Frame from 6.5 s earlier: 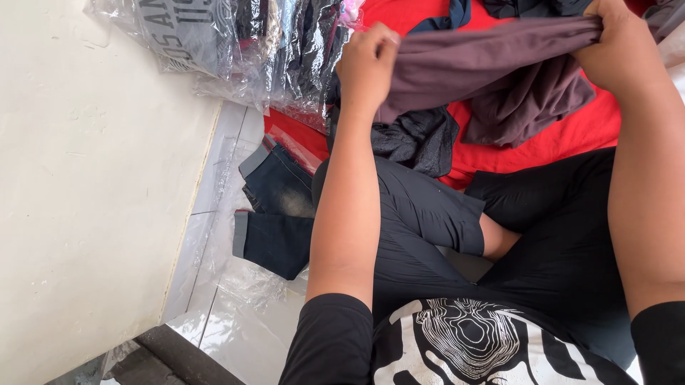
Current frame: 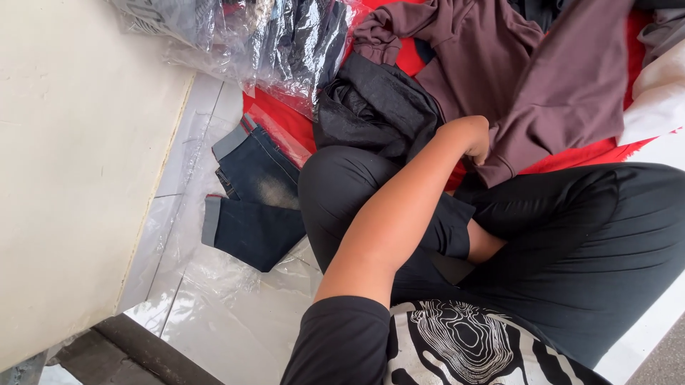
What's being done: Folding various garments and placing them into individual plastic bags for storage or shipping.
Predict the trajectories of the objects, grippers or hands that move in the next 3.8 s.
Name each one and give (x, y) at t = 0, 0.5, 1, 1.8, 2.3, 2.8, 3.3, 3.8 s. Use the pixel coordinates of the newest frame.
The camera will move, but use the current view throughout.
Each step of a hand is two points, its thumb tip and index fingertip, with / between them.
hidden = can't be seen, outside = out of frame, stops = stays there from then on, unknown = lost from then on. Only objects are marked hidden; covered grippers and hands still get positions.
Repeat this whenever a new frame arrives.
mauve long-sleeved garment: (519, 86) (524, 84) (512, 86) (493, 81) (504, 85) (504, 85) (518, 81) (508, 92)
left hand: (480, 162)/(476, 141) (498, 111)/(502, 106) (483, 162)/(494, 155) (485, 148)/(493, 144) (383, 53)/(373, 13) (406, 65)/(397, 47) (450, 39)/(456, 48) (442, 31)/(461, 38)

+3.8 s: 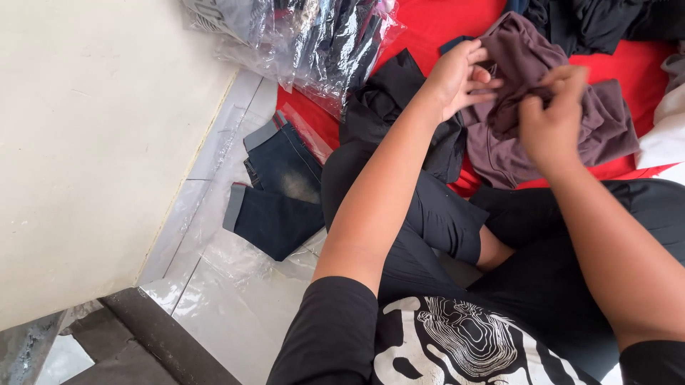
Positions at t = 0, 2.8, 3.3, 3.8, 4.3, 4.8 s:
mauve long-sleeved garment: (535, 105) (574, 112) (562, 128) (557, 121) (549, 121) (564, 111)
left hand: (473, 42)/(490, 51) (482, 110)/(486, 110) (467, 133)/(472, 131) (485, 129)/(479, 91) (488, 128)/(477, 122) (502, 103)/(502, 111)

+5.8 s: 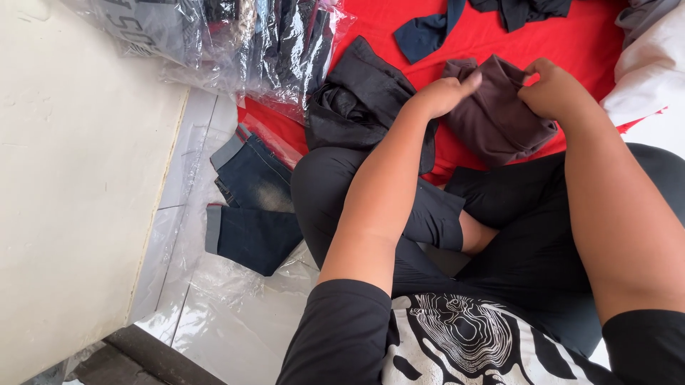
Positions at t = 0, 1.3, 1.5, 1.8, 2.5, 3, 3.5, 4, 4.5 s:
mauve long-sleeved garment: (501, 111) (503, 123) (505, 124) (501, 121) (495, 112) (492, 111) (481, 111) stops
left hand: (476, 80)/(461, 97) (491, 75)/(490, 77) (505, 84)/(495, 93) (488, 83)/(472, 73) (488, 110)/(491, 91) (478, 110)/(472, 88) (309, 87)/(307, 72) (218, 205)/(209, 206) (197, 265)/(162, 272)
right hand: (529, 97)/(526, 81) (511, 112)/(518, 87) (515, 108)/(526, 82) (520, 94)/(538, 65) (483, 140)/(507, 93) (476, 157)/(501, 86) stops

